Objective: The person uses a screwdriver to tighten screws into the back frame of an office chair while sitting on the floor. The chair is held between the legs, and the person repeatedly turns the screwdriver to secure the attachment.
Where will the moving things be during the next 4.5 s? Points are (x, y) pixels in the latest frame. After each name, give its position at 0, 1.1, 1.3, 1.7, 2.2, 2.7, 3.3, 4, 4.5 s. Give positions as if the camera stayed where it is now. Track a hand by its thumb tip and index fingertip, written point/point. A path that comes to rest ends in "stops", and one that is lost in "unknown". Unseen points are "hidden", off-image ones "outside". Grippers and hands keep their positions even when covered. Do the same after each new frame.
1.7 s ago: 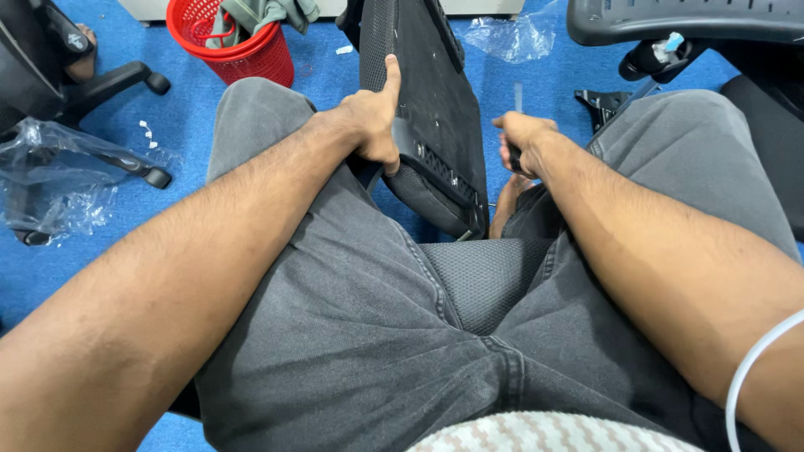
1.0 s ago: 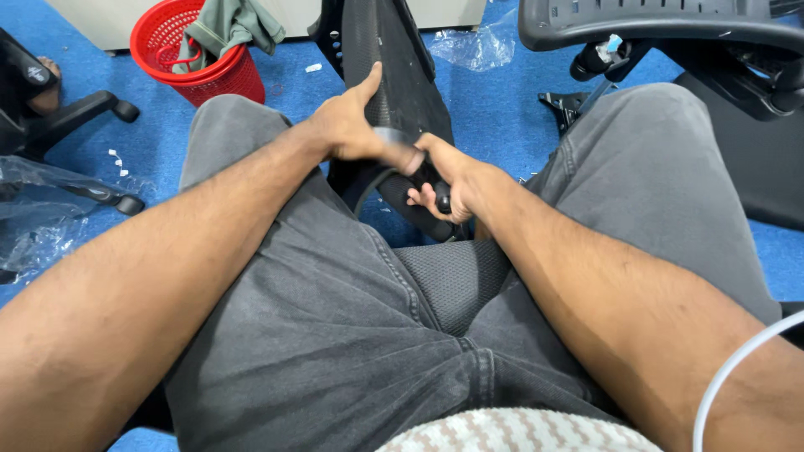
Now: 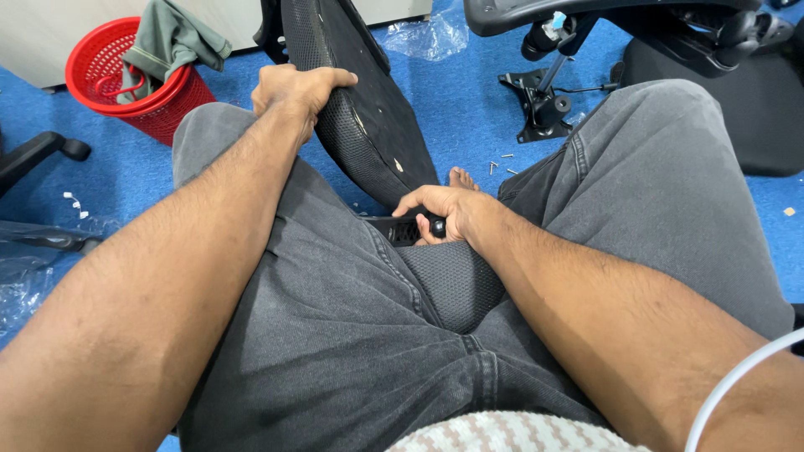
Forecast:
black padded chair seat with armrest: (364, 107) (364, 101) (367, 98) (366, 103) (364, 103) (358, 112) (361, 108) (360, 84) (382, 89)
black-handled screwdriver: (437, 226) (440, 233) (437, 230) (446, 226) (414, 199) (421, 206) (418, 212) (446, 60) (415, 32)
black plastic loop armrest: (392, 230) (392, 235) (374, 217) stops
left hand: (350, 77)/(313, 87) (346, 69)/(329, 71) (346, 43)/(295, 43) (354, 43)/(325, 46) (344, 54)/(322, 85) (310, 15)/(287, 67) (352, 53)/(311, 53) (412, 119)/(323, 97) (454, 167)/(360, 118)
right hand: (398, 210)/(418, 228) (415, 211)/(462, 173) (414, 203)/(453, 179) (425, 203)/(461, 171) (405, 154)/(405, 194) (400, 163)/(406, 205) (405, 162)/(442, 164) (409, 50)/(419, 83) (353, 50)/(408, 62)

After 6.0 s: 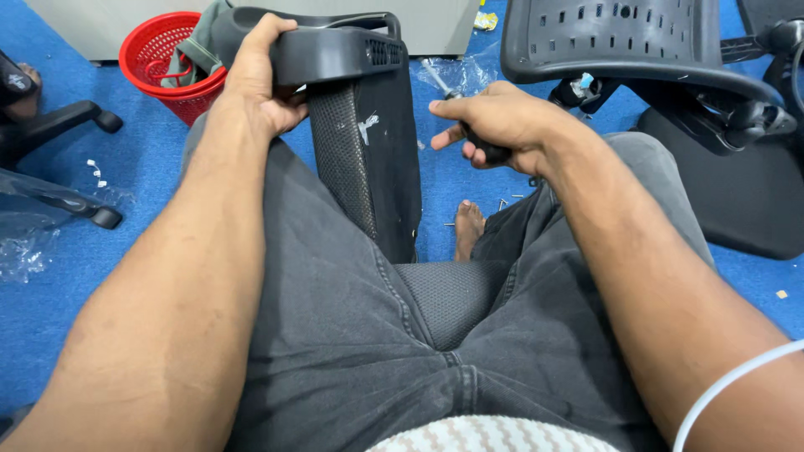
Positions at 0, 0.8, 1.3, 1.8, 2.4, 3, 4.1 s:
black padded chair seat with armrest: (364, 141) (375, 145) (372, 154) (371, 153) (371, 155) (366, 147) (385, 176)
black-handled screwdriver: (462, 110) (469, 104) (456, 115) (455, 116) (452, 133) (442, 150) (473, 197)
left hand: (293, 21)/(306, 40) (288, 51)/(302, 69) (284, 60)/(299, 81) (282, 63)/(300, 83) (284, 86)/(295, 93) (300, 90)/(302, 109) (361, 110)/(360, 111)
right hand: (438, 108)/(448, 125) (483, 95)/(475, 105) (475, 104)/(472, 121) (474, 104)/(467, 118) (474, 107)/(461, 138) (455, 152)/(446, 158) (494, 182)/(490, 222)

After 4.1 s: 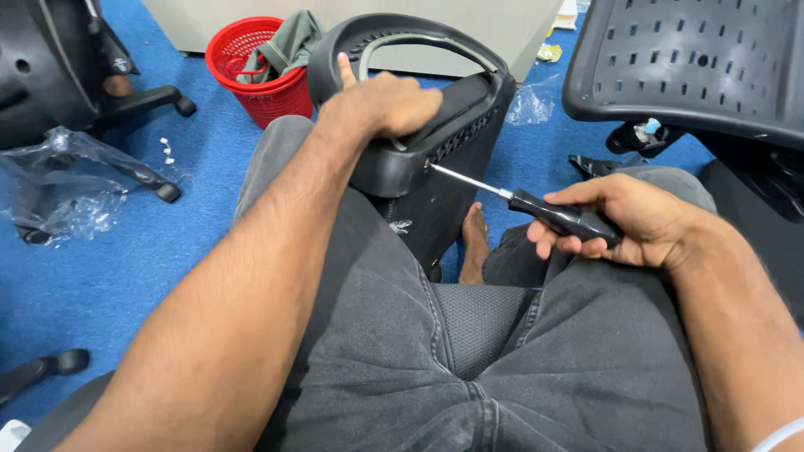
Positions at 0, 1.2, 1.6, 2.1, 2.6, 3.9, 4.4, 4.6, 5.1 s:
black padded chair seat with armrest: (433, 169) (428, 154) (428, 152) (427, 152) (426, 151) (426, 151) (432, 153) stops
black-handled screwdriver: (525, 202) (516, 182) (514, 185) (514, 178) (515, 175) (501, 183) (501, 197) stops
left hand: (424, 101)/(419, 103) (466, 102)/(429, 101) (463, 101)/(425, 103) (460, 101)/(421, 99) (460, 102)/(422, 100) (452, 100)/(414, 103) (459, 107)/(426, 113) stops
right hand: (550, 190)/(538, 230) (524, 182)/(533, 174) (567, 181)/(544, 186) (545, 191)/(537, 182) (545, 178)/(538, 181) (514, 194)/(516, 185) (523, 193)/(513, 230) (514, 208)/(511, 205) (522, 197)/(513, 215)

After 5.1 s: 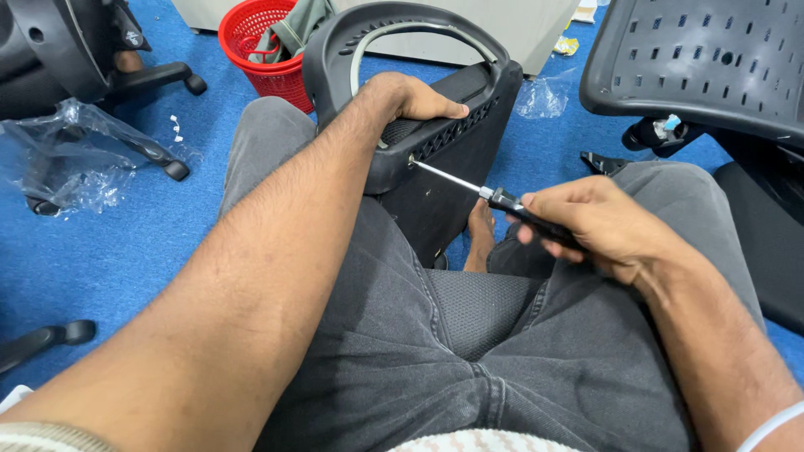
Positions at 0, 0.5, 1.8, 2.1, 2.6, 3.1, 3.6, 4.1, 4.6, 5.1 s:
black-handled screwdriver: (504, 201) (501, 199) (504, 206) (511, 194) (510, 190) (520, 178) (510, 188) (505, 189) (503, 191) (498, 194)
left hand: (467, 110)/(438, 111) (465, 111)/(436, 108) (468, 116)/(436, 116) (468, 114)/(434, 112) (464, 104)/(426, 112) (464, 110)/(419, 112) (463, 106)/(425, 110) (460, 107)/(419, 102) stops
right hand: (528, 203)/(518, 220) (530, 189)/(510, 224) (537, 192)/(524, 239) (533, 198)/(532, 214) (540, 173)/(521, 217) (530, 188)/(524, 179) (524, 182)/(528, 209) (532, 180)/(527, 211) (530, 182)/(523, 220) (517, 198)/(512, 204)

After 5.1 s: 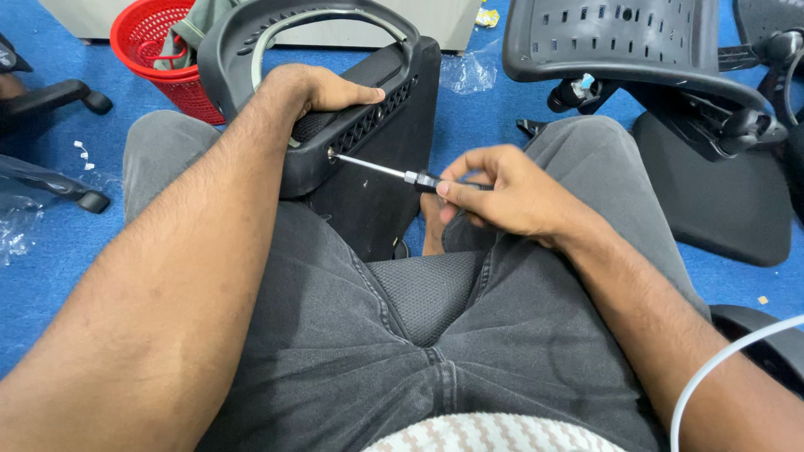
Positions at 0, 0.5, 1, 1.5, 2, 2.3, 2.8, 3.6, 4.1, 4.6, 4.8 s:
black-handled screwdriver: (427, 183) (417, 187) (420, 167) (427, 189) (423, 184) (421, 184) (420, 193) (417, 195) (417, 182) (421, 170) (420, 181)
left hand: (381, 97)/(346, 100) (362, 135)/(338, 125) (361, 133)/(332, 123) (366, 141)/(338, 130) (361, 132)/(334, 127) (361, 135)/(334, 128) (360, 137)/(335, 128) stops
right hand: (445, 185)/(443, 191) (444, 179)/(431, 203) (433, 176)/(434, 164) (454, 183)/(431, 182) (449, 175)/(442, 209) (442, 170)/(436, 206) (440, 177)/(430, 209) (439, 173)/(425, 222) (454, 166)/(441, 185) (459, 146)/(457, 143) (465, 153)/(448, 191)

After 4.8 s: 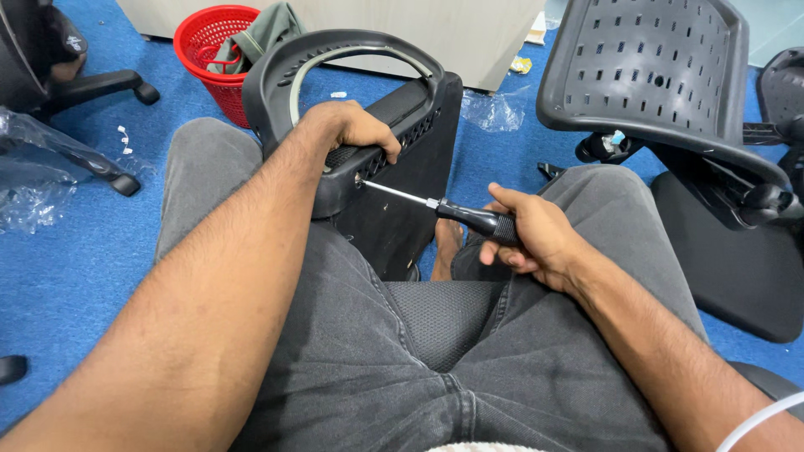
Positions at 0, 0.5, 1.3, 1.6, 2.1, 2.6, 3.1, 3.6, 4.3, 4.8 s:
black-handled screwdriver: (450, 210) (445, 203) (449, 201) (447, 211) (447, 210) (446, 202) (446, 188) (449, 196) (448, 206) (449, 204)
right hand: (496, 188)/(476, 222) (480, 205)/(479, 212) (479, 201)/(492, 177) (491, 185)/(475, 210) (491, 186)/(481, 221) (481, 190)/(480, 159) (476, 185)/(487, 152) (480, 184)/(472, 223) (472, 203)/(469, 225) (477, 188)/(467, 222)

